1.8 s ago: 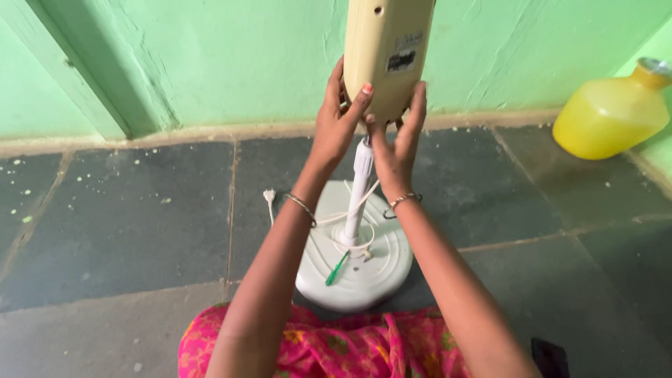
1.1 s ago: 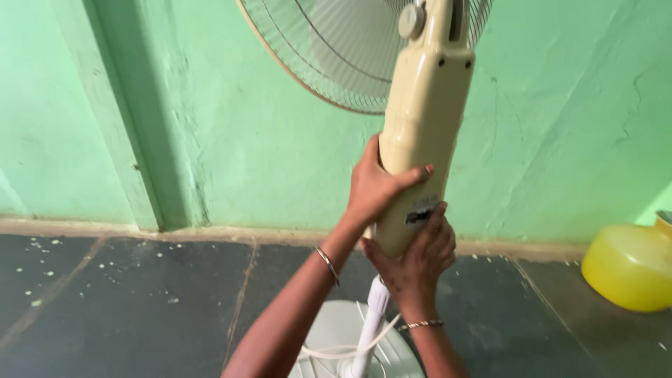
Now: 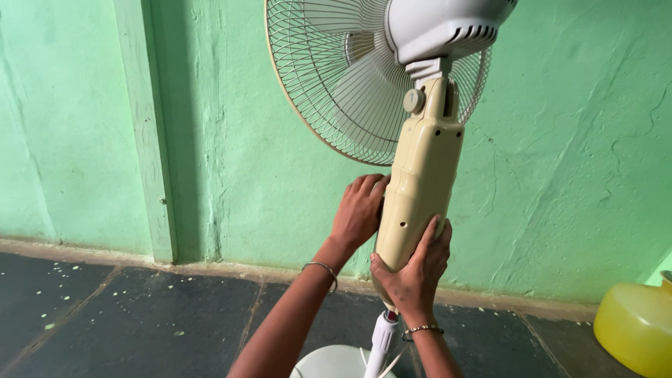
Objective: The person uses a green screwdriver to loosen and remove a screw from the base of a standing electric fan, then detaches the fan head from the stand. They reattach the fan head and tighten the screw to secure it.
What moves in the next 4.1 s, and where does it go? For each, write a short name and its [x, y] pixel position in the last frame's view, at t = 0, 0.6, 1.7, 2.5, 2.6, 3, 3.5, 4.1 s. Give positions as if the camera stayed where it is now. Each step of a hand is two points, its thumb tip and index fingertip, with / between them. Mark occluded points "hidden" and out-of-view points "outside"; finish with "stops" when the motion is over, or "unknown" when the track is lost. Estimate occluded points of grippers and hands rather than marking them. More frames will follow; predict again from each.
fan head with cream control housing: [426, 136] [427, 134] [417, 140] [413, 132] [411, 132] [418, 124] [410, 134] [436, 77]
left hand: [382, 199]/[387, 172] [316, 125]/[300, 110] [374, 182]/[343, 167] [405, 189]/[404, 169] [405, 189]/[404, 168] [431, 197]/[382, 147] [422, 214]/[371, 159] [443, 188]/[384, 110]
right hand: [372, 256]/[437, 218] [375, 256]/[438, 216] [380, 263]/[435, 217] [370, 274]/[421, 234] [370, 275]/[419, 234] [374, 272]/[421, 230] [418, 236]/[402, 222] [437, 210]/[426, 197]

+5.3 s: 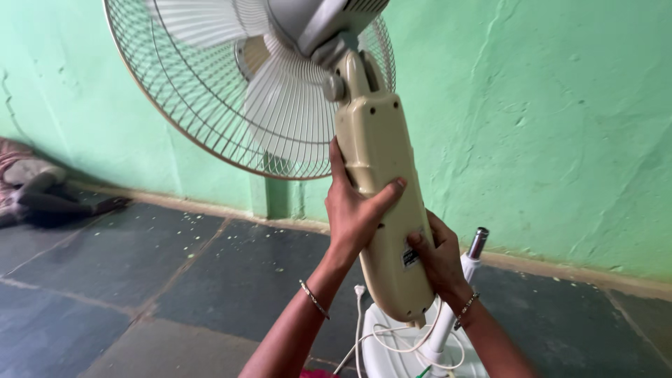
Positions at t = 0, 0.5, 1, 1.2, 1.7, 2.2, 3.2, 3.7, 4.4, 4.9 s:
fan head with cream control housing: [368, 113] [301, 179] [282, 219] [283, 235] [290, 258] [297, 265] [305, 270] [308, 263] [307, 258] [308, 256]
small metal nut: hidden hidden hidden hidden hidden hidden hidden hidden [414, 342] [401, 333]
left hand: [400, 183]/[336, 133] [325, 234]/[277, 196] [301, 256]/[275, 234] [303, 265]/[277, 249] [309, 284]/[293, 274] [316, 291]/[300, 283] [343, 324]/[325, 312] [346, 320]/[320, 307] [346, 314]/[321, 298] [343, 308]/[322, 294]
right hand: [412, 234]/[407, 208] [350, 276]/[352, 252] [328, 289]/[332, 276] [325, 294]/[329, 284] [325, 304]/[330, 299] [333, 308]/[341, 302] [391, 318]/[389, 314] [415, 364]/[413, 356] [416, 346]/[419, 346] [401, 335]/[404, 335]

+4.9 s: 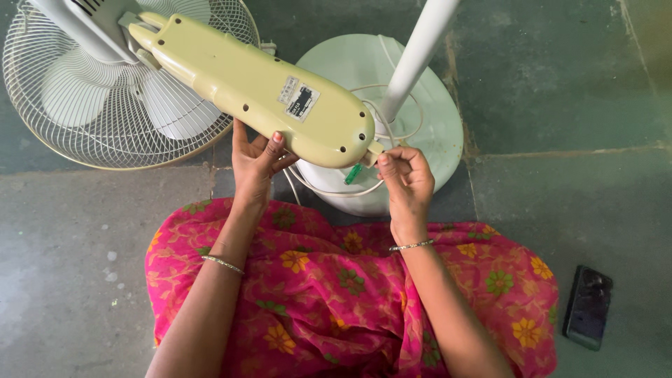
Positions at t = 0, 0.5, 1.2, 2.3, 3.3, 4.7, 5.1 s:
screw with cream knob: [403, 143] [403, 143] [403, 143] [403, 143] [403, 143] [399, 142] [414, 167]
left hand: [279, 133]/[238, 107] [261, 128]/[234, 105] [256, 129]/[232, 105] [349, 169]/[347, 151] [357, 177]/[347, 155] [358, 183]/[342, 153] [358, 182]/[342, 151]
right hand: [385, 158]/[389, 155] [398, 166]/[402, 160] [400, 167]/[391, 166] [402, 161]/[401, 157] [395, 164]/[395, 164] [403, 162]/[396, 142] [408, 166]/[406, 158]

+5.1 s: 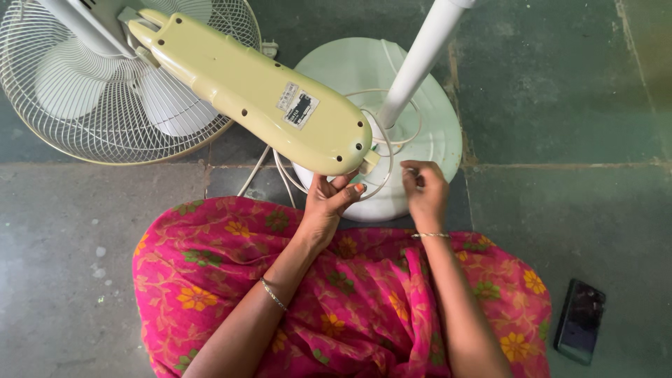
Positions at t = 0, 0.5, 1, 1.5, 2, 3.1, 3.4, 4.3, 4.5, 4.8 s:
fan head with cream control housing: [170, 35] [178, 38] [174, 38] [175, 37] [174, 37] [188, 44] stops
green screwdriver: [372, 150] [372, 150] [372, 150] [372, 150] [372, 150] [357, 181] [317, 187] [199, 97] [243, 128] [240, 133]
screw with cream knob: [412, 174] [384, 186] [385, 180] [380, 200] hidden [419, 206] [417, 208] hidden hidden hidden
left hand: [355, 187]/[341, 154] [363, 191]/[349, 155] [362, 191]/[346, 156] [356, 191]/[343, 159] [354, 187]/[341, 161] [356, 191]/[351, 178] [316, 192]/[307, 192] [204, 123]/[194, 114] [232, 128]/[228, 126] [249, 135]/[240, 126]
right hand: [406, 173]/[405, 165] [390, 188]/[383, 173] [383, 193]/[380, 175] [366, 200]/[366, 185] [396, 184]/[395, 177] [419, 182]/[417, 182] [414, 182]/[412, 182] [385, 169]/[383, 169] stops

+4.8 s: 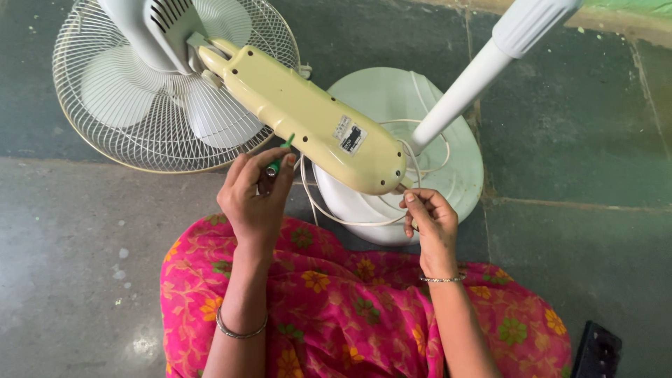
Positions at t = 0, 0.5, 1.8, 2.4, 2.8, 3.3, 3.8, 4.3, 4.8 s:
green screwdriver: [281, 155] [361, 188] [428, 180] [491, 75] [550, 96] [497, 145] [457, 209] [461, 216] [468, 215]
screw with cream knob: hidden hidden hidden hidden [547, 145] [504, 198] [489, 235] [500, 243] [507, 246]
left hand: [290, 158]/[283, 149] [361, 194]/[358, 181] [389, 189]/[413, 195] [435, 163]/[446, 171] [409, 142]/[420, 133] [407, 152]/[409, 123] [416, 169]/[414, 144] [427, 168]/[417, 138] [437, 165]/[427, 130]
right hand: [410, 196]/[407, 196] [412, 197]/[408, 197] [428, 200]/[432, 186] [487, 84]/[476, 103] [544, 102]/[528, 117] [494, 160]/[481, 159] [460, 230]/[467, 208] [462, 236]/[468, 214] [468, 237]/[474, 211]

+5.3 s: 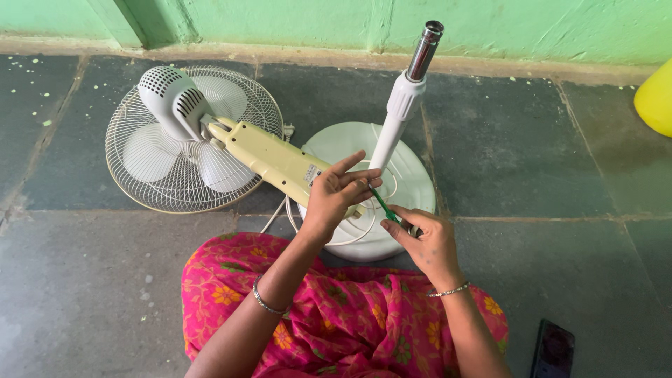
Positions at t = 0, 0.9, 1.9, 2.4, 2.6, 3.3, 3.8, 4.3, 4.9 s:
small metal nut: hidden [372, 183] [383, 172] [385, 170] [385, 170] [385, 175] hidden hidden hidden
left hand: [361, 180]/[360, 153] [367, 178]/[360, 146] [377, 179]/[378, 133] [382, 179]/[381, 132] [383, 178]/[380, 133] [379, 172]/[375, 140] [376, 168]/[365, 138] [378, 169]/[362, 131] [383, 172]/[366, 129]

